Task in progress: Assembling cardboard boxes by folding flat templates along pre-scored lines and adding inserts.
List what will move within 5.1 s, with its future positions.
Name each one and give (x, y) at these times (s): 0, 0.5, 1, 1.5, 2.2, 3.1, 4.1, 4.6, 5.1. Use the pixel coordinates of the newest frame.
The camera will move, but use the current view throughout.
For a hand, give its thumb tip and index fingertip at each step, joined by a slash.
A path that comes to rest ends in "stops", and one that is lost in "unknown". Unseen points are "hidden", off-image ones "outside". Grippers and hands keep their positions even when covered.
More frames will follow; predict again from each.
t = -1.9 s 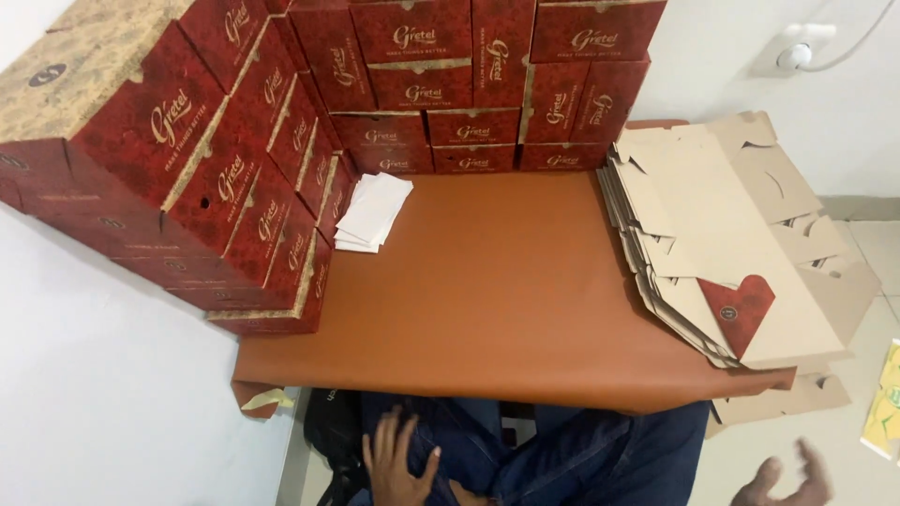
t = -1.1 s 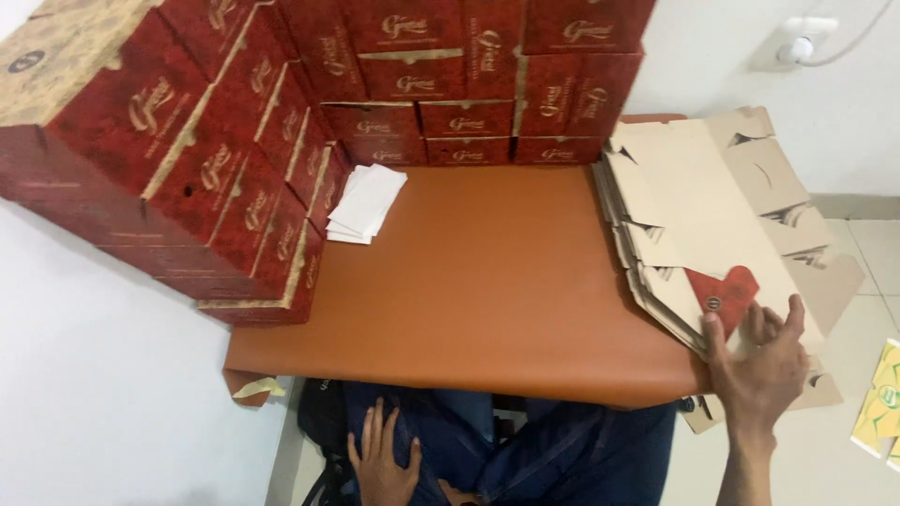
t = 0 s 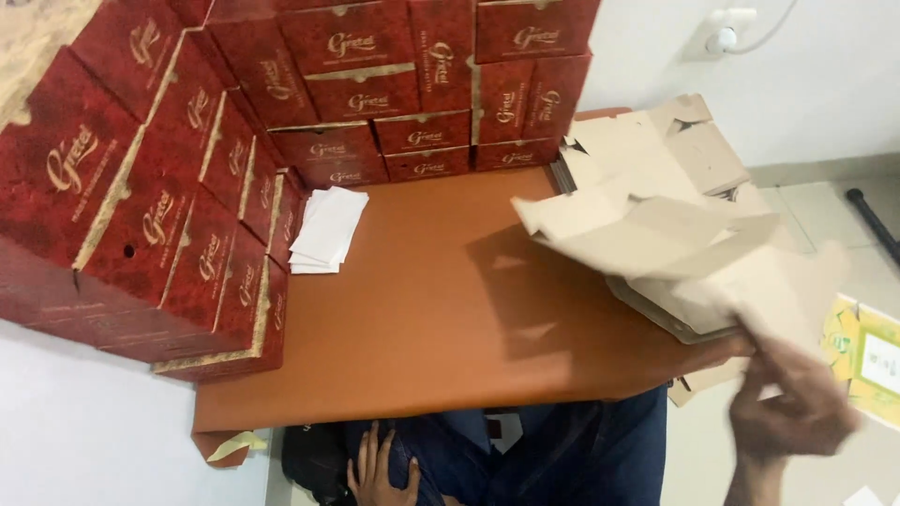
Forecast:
red and tan cardboard box template: (675, 246) (530, 290) (520, 276) (520, 280) (509, 270) stops
left hand: (417, 462)/(394, 432) (422, 458)/(398, 428) (421, 460)/(398, 425) (439, 452)/(420, 423) (476, 380)/(450, 358) (531, 396)/(510, 349) (521, 414)/(480, 365) (505, 389)/(477, 370) (499, 385)/(480, 366)
right hand: (762, 341)/(781, 346) (502, 408)/(494, 397) (459, 403)/(465, 367) (613, 390)/(642, 348) (555, 374)/(545, 351) (550, 377)/(547, 352) (546, 404)/(555, 371) (540, 384)/(561, 373) (569, 328)/(612, 283)

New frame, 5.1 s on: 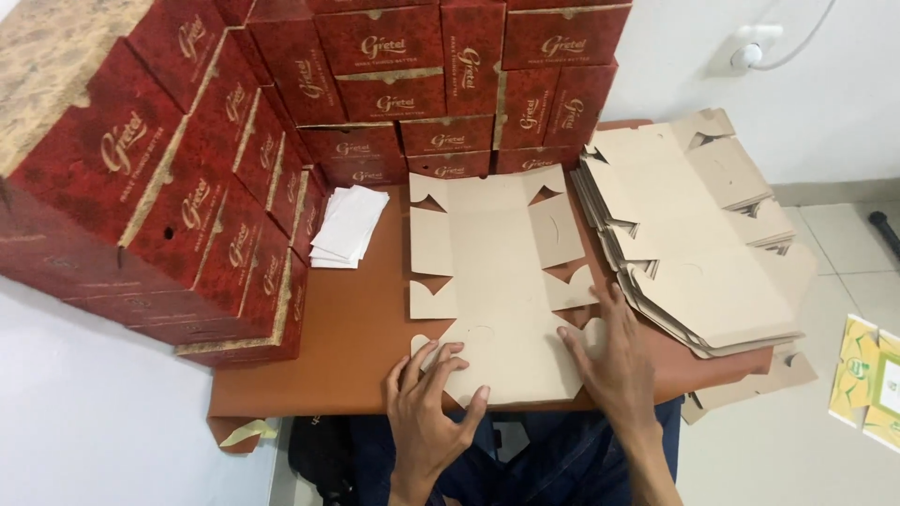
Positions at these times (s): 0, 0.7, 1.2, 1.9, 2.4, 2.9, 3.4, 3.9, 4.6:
red and tan cardboard box template: (498, 277) (498, 273) (498, 276) (497, 277) (500, 277) (502, 278) (500, 278) (503, 303) (512, 290)
left hand: (485, 392)/(467, 373) (485, 388)/(469, 370) (450, 334)/(408, 288) (505, 342)/(480, 305) (497, 341)/(478, 285) (470, 323)/(480, 287) (458, 332)/(429, 303) (452, 427)/(456, 356) (450, 297)/(440, 277)
right hand: (559, 333)/(601, 287) (533, 322)/(526, 295) (529, 325)/(526, 294) (526, 329)/(525, 296) (528, 334)/(518, 296) (565, 317)/(584, 285) (559, 324)/(573, 300) (589, 427)/(563, 380) (575, 290)/(598, 257)

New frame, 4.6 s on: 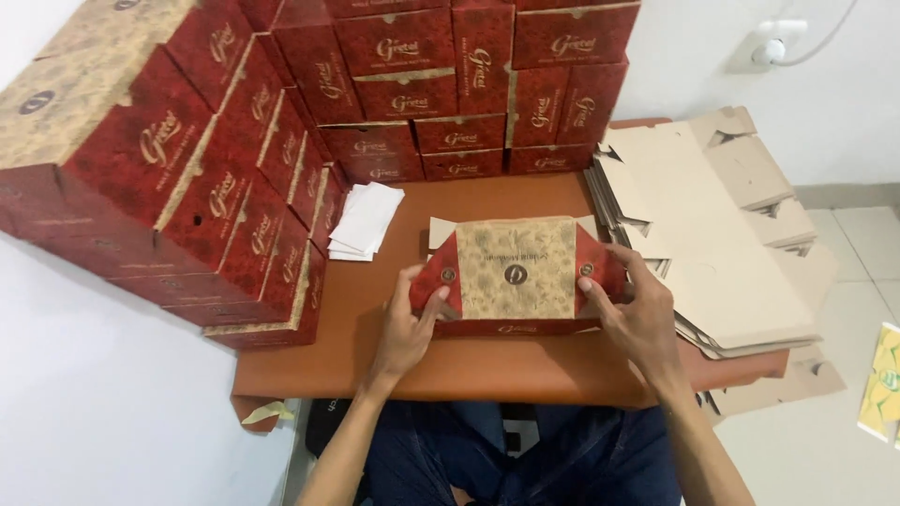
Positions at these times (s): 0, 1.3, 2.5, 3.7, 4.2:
left hand: (454, 289)/(445, 270) (486, 305)/(474, 267) (497, 318)/(471, 272) (465, 268)/(444, 220) (439, 294)/(469, 287)
right hand: (576, 282)/(599, 250) (524, 314)/(537, 267) (538, 307)/(539, 270) (555, 253)/(571, 218) (588, 308)/(548, 288)

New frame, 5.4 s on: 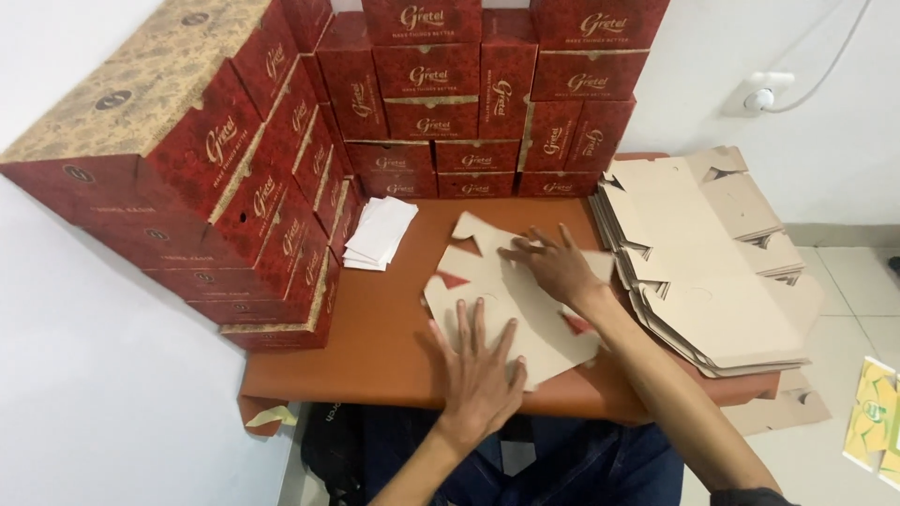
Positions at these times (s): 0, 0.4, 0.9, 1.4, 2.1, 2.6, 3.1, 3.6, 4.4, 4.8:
red and tan cardboard box template: (515, 292) (503, 316) (513, 300) (509, 288) (507, 280) (505, 278) (503, 277) (508, 276) (505, 278) (506, 283)
left hand: (524, 362)/(513, 320) (479, 337)/(457, 305) (505, 299)/(494, 262) (482, 244)/(476, 239) (445, 338)/(421, 308) (440, 336)/(413, 310) (438, 378)/(416, 346) (505, 391)/(491, 354) (454, 368)/(432, 323) (506, 400)/(481, 326)
right hand: (525, 267)/(500, 250) (578, 322)/(550, 298) (556, 374)/(545, 347) (556, 367)/(544, 352) (578, 366)/(608, 330) (534, 365)/(532, 352) (533, 367)/(536, 353) (530, 367)/(537, 359) (584, 363)/(598, 321) (523, 394)/(538, 311)

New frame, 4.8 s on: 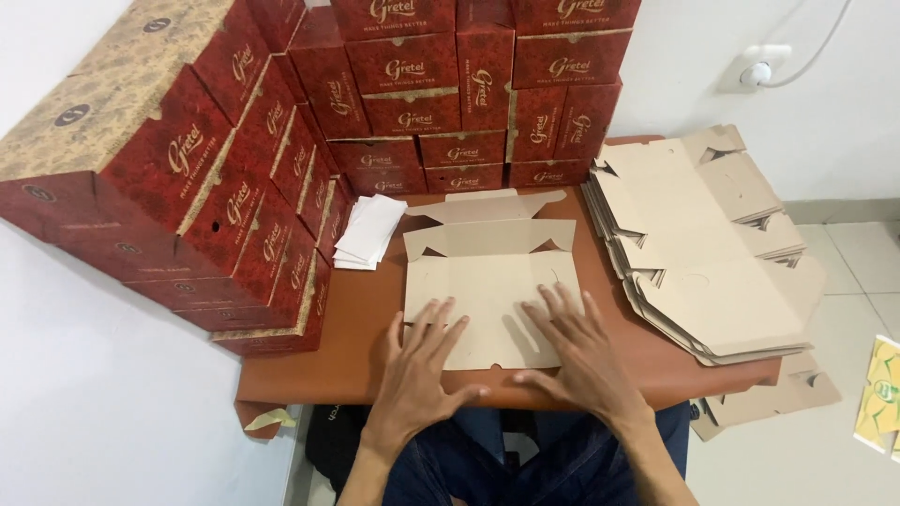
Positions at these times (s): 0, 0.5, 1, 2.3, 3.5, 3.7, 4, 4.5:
left hand: (492, 391)/(467, 316) (484, 400)/(486, 358) (482, 321)/(488, 292) (502, 358)/(502, 342) (494, 372)/(498, 341) (491, 371)/(491, 337) (441, 294)/(436, 267) (439, 285)/(443, 259)
right hand: (511, 384)/(523, 299) (524, 405)/(534, 345) (522, 314)/(517, 291) (517, 404)/(524, 383) (512, 324)/(509, 294) stops

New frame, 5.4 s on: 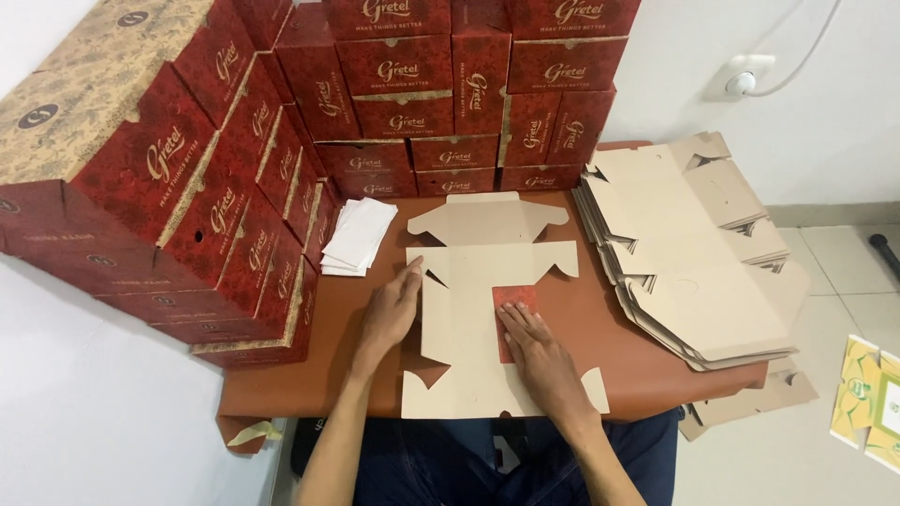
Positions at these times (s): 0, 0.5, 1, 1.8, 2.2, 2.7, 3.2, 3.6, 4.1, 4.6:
red and tan cardboard box template: (492, 295) (492, 295) (492, 293) (488, 315) (483, 313) (538, 273) (544, 282) (541, 282) (538, 269) (545, 270)
left hand: (416, 275)/(421, 259) (475, 348)/(469, 309) (503, 365)/(471, 310) (430, 380)/(440, 328) (406, 349)/(416, 315) (460, 254)/(463, 239) (405, 338)/(429, 306) (417, 367)/(433, 347) (453, 313)/(462, 301) (479, 306)/(489, 292)
right hand: (507, 339)/(504, 308) (504, 340)/(502, 309) (504, 343)/(498, 310) (561, 271)/(556, 261) (566, 288)/(562, 269) (609, 339)/(633, 301) (616, 346)/(636, 313) (530, 324)/(526, 280) (512, 305)/(502, 299) (514, 306)/(505, 299)

